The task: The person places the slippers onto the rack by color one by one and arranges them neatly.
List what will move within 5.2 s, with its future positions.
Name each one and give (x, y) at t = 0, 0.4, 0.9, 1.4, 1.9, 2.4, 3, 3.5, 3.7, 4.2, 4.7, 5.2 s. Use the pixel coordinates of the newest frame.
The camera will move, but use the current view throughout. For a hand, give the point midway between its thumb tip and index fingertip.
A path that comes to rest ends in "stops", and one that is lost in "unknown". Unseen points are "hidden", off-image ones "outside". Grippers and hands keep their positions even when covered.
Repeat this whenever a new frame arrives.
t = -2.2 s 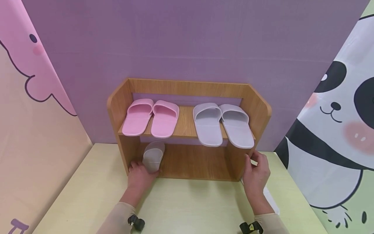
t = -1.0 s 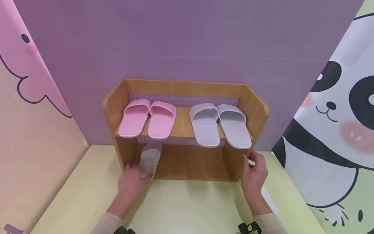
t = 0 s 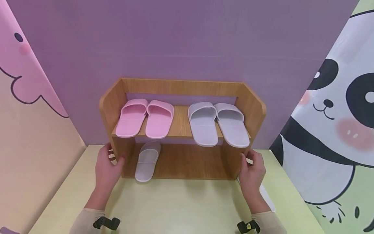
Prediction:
white slipper: (259, 190) (259, 190) (259, 190) (259, 190) (259, 190) (259, 190) (253, 185) (253, 185) (253, 184) (259, 174) (265, 164) (269, 162)
right hand: (249, 150) (249, 150) (249, 150) (249, 155) (258, 175) (261, 184) (261, 190) (261, 192) (263, 190) (267, 184) (269, 176) (273, 174)

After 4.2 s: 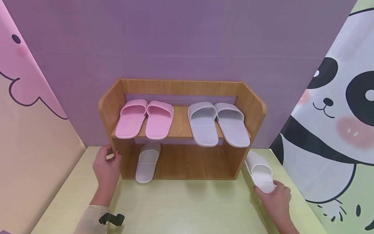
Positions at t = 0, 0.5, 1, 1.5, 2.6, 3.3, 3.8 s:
white slipper: (261, 174) (267, 164) (271, 162) (269, 164) (236, 171) (211, 173) (194, 174)
right hand: (268, 183) (270, 175) (274, 173) (271, 175) (247, 178) (227, 179) (214, 179)

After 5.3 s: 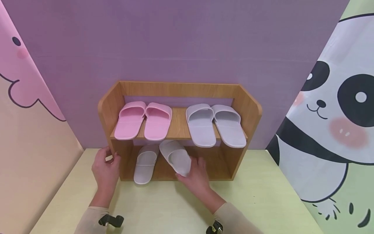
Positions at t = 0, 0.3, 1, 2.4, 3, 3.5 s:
white slipper: (177, 158) (174, 158) (171, 159) (167, 162) stops
right hand: (191, 164) (187, 165) (183, 164) (175, 170) (172, 173) (172, 172)

